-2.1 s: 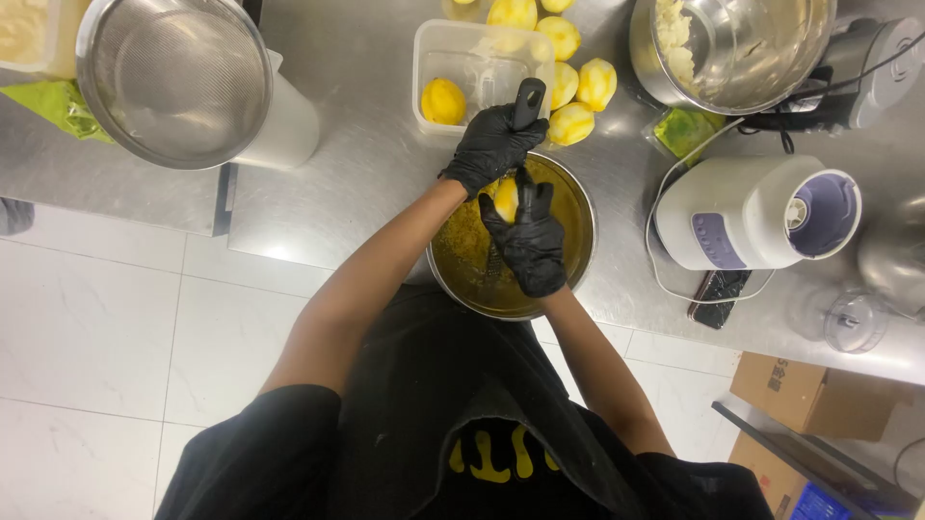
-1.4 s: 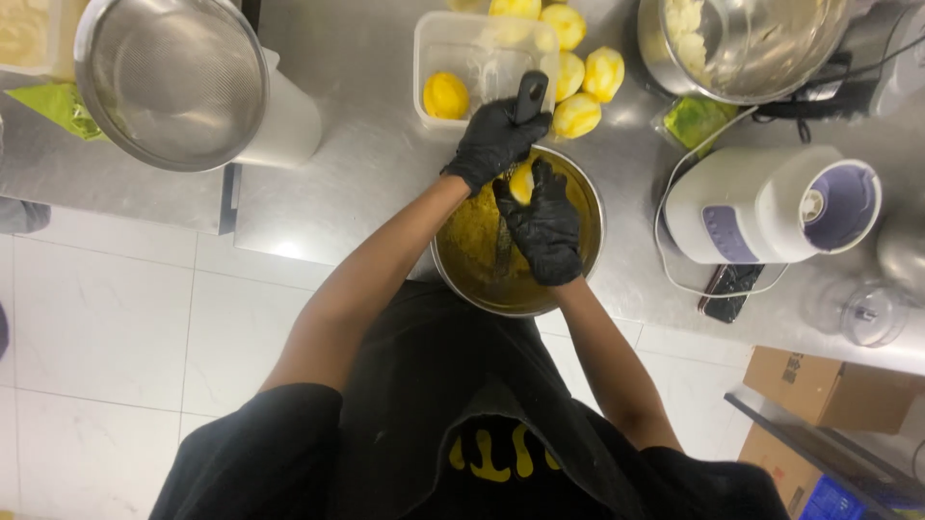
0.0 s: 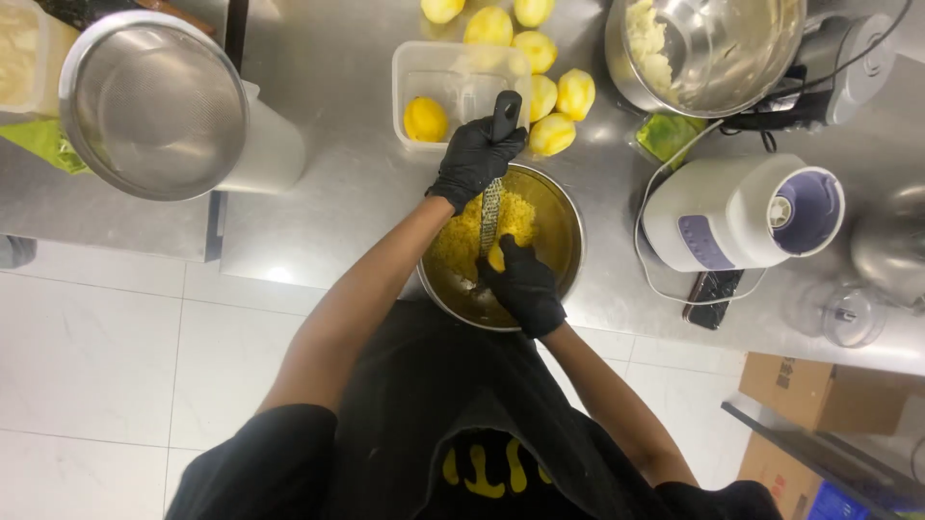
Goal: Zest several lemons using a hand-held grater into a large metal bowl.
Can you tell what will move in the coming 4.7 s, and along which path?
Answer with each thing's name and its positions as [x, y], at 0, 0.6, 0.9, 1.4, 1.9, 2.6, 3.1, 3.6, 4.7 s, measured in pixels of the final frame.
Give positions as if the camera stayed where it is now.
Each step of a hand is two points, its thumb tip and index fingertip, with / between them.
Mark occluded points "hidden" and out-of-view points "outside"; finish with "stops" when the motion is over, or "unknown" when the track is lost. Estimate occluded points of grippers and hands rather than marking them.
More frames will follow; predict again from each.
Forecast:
pale zested lemon: [502, 256] [525, 261] [525, 253] [507, 207] [503, 208] [499, 205] [488, 257] [507, 261] [518, 205]
left hand: [518, 139]/[512, 142] [517, 140]/[512, 143] [519, 140]/[513, 145] [531, 151]/[519, 140] [526, 140]/[518, 143] [526, 142]/[519, 144] [520, 144]/[513, 140] [515, 138]/[503, 141] [536, 156]/[523, 149]
right hand: [480, 265]/[502, 236] [551, 225]/[513, 223] [529, 252]/[511, 214] [480, 212]/[522, 173] [477, 218]/[512, 174] [473, 214]/[515, 169] [469, 269]/[492, 224] [490, 272]/[509, 237] [489, 202]/[533, 169]

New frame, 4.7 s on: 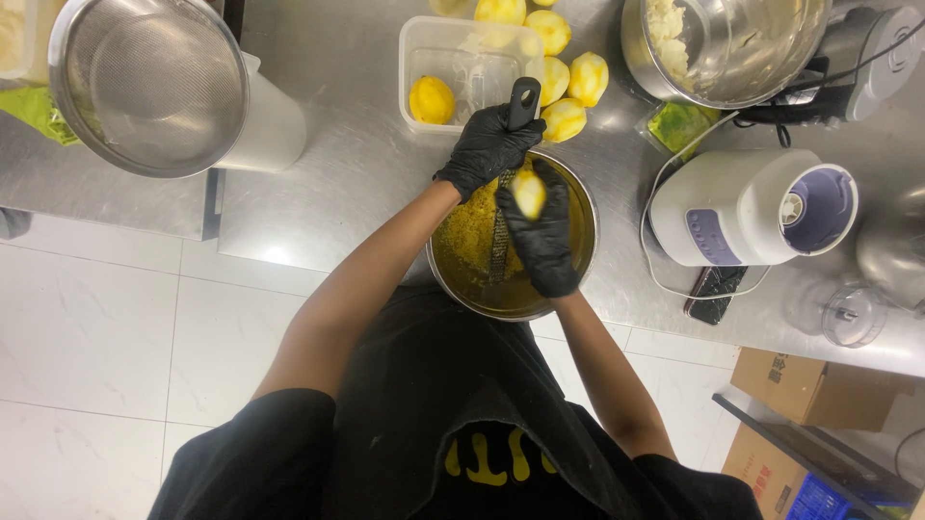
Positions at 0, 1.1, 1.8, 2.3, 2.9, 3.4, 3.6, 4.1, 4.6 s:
pale zested lemon: [529, 195] [515, 193] [502, 232] [520, 241] [542, 234] [550, 243] [539, 230] [529, 205] [505, 237]
left hand: [549, 145]/[537, 137] [543, 129]/[536, 125] [534, 130]/[527, 128] [529, 131]/[527, 133] [537, 133]/[524, 133] [543, 135]/[529, 135] [546, 139]/[531, 135] [549, 143]/[534, 138] [533, 129]/[531, 132]
right hand: [499, 191]/[545, 158] [490, 194]/[527, 156] [480, 238]/[509, 197] [493, 249]/[522, 212] [563, 219]/[542, 207] [580, 204]/[551, 191] [539, 205]/[532, 196] [503, 204]/[552, 171] [484, 244]/[519, 216]

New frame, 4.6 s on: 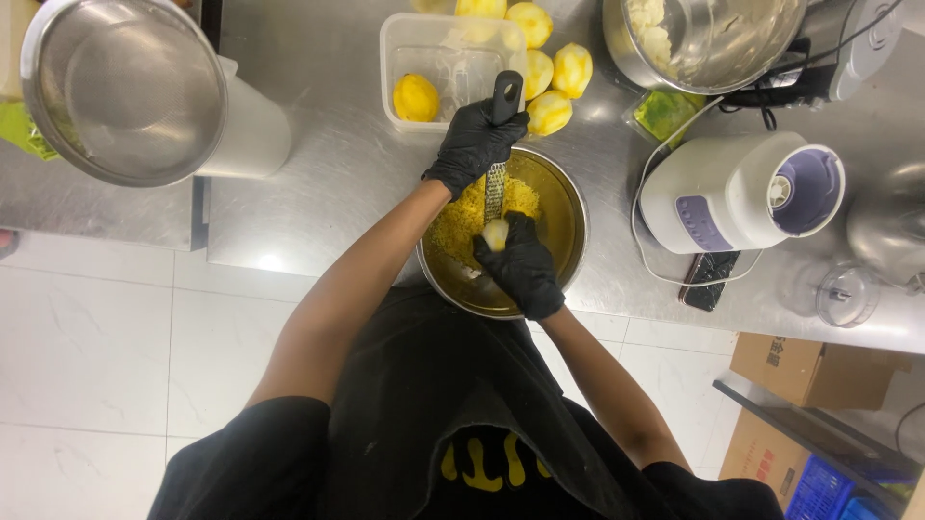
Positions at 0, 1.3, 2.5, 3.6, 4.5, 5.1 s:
pale zested lemon: [497, 235] [508, 198] [545, 254] [500, 225] [492, 248] [536, 248]
right hand: [476, 244]/[511, 213] [489, 205]/[522, 174] [579, 226]/[544, 218] [476, 231]/[507, 195] [470, 261]/[495, 219] [550, 234]/[528, 216]

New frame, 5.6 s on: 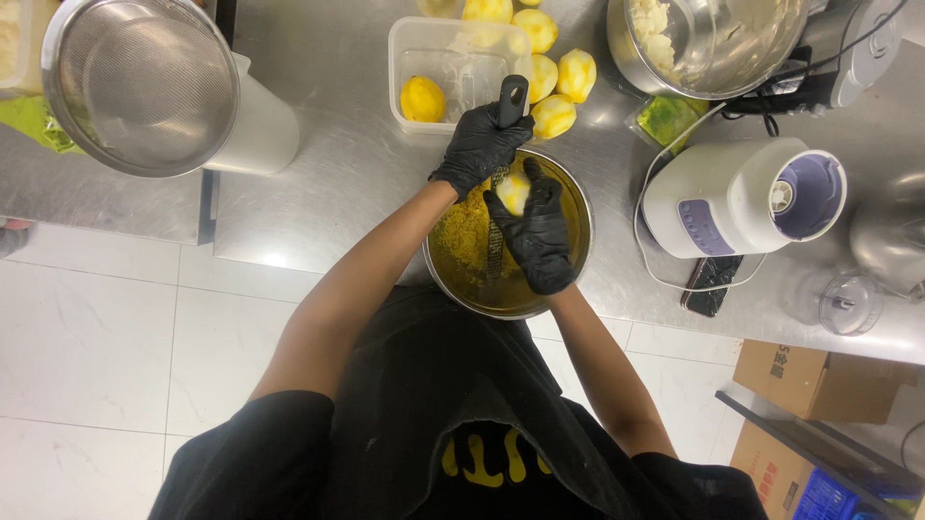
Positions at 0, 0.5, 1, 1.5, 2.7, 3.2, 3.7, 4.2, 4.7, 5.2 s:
hand grater with black handle: [500, 173] [500, 176] [499, 187] [499, 176] [502, 175] [500, 176] [503, 175] [495, 176] [437, 178] [380, 180]
pale zested lemon: [515, 195] [505, 194] [496, 255] [501, 198] [525, 215] [508, 233] [522, 233] [544, 210] [590, 132] [557, 72]
left hand: [537, 132]/[521, 132] [524, 132]/[524, 124] [526, 131]/[520, 131] [528, 130]/[527, 123] [530, 129]/[528, 130] [530, 128]/[527, 122] [531, 118]/[519, 125] [519, 118]/[506, 130] [426, 101]/[422, 125] [355, 99]/[352, 130]
right hand: [488, 199]/[532, 163] [488, 197]/[518, 157] [491, 273]/[484, 246] [485, 203]/[511, 160] [508, 211]/[539, 195] [487, 241]/[522, 204] [509, 225]/[526, 207] [570, 189]/[541, 186] [610, 104]/[606, 115] [557, 90]/[587, 58]

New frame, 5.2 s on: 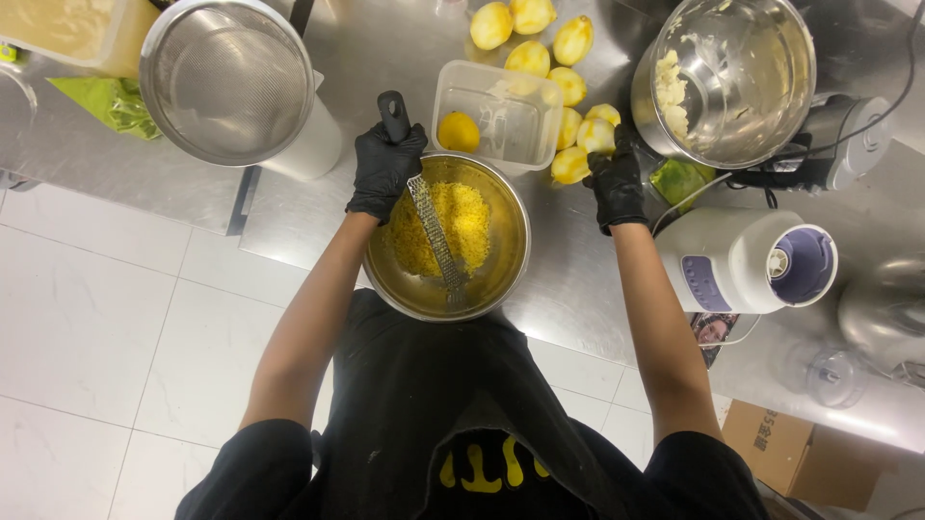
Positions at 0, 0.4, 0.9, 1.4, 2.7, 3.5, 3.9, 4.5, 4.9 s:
hand grater with black handle: [423, 198] [424, 197] [433, 195] [447, 192] [453, 194] [454, 196] [455, 195] [461, 192] [469, 188]
deep yellow lemon: [458, 133] [458, 133] [479, 123] [556, 202] [541, 216] [526, 212] [517, 231] [479, 208] [472, 188]
left hand: [418, 123]/[409, 148] [428, 129]/[418, 146] [444, 132]/[436, 144] [462, 128]/[452, 145] [474, 128]/[463, 140] [476, 138]/[462, 138] [475, 142]/[464, 139] [488, 127]/[485, 128] [492, 123]/[487, 129]
right hand: [588, 151]/[617, 129] [530, 126]/[532, 96] [471, 144]/[478, 103] [588, 156]/[551, 147] [586, 186]/[539, 180] [549, 204]/[519, 192] [543, 220]/[514, 210] [458, 216]/[489, 182] [449, 197]/[483, 168]

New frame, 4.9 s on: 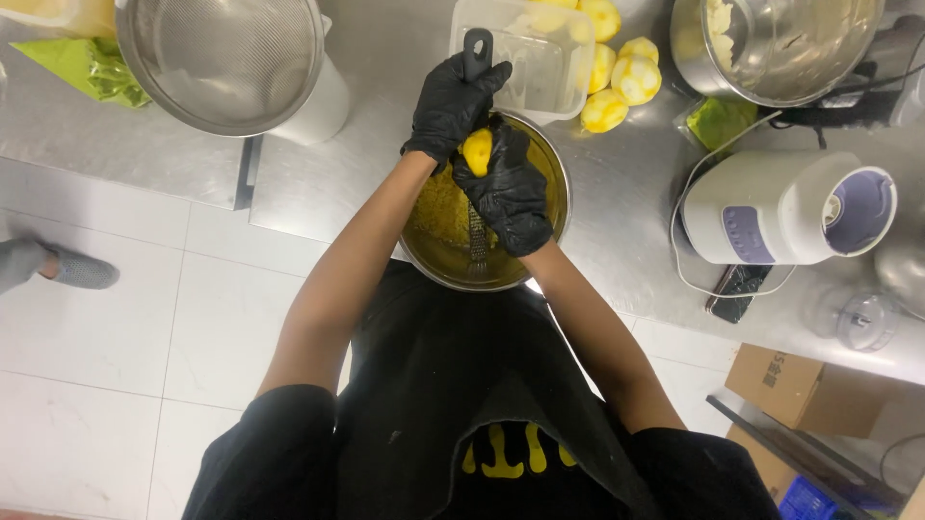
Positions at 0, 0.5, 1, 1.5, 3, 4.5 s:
deep yellow lemon: [480, 150] [479, 168] [477, 223] [482, 179] [502, 197] [493, 169]
right hand: [457, 164]/[493, 129] [456, 182]/[494, 141] [456, 234]/[489, 198] [455, 191]/[497, 157] [525, 213]/[525, 174] [471, 184]/[514, 139]

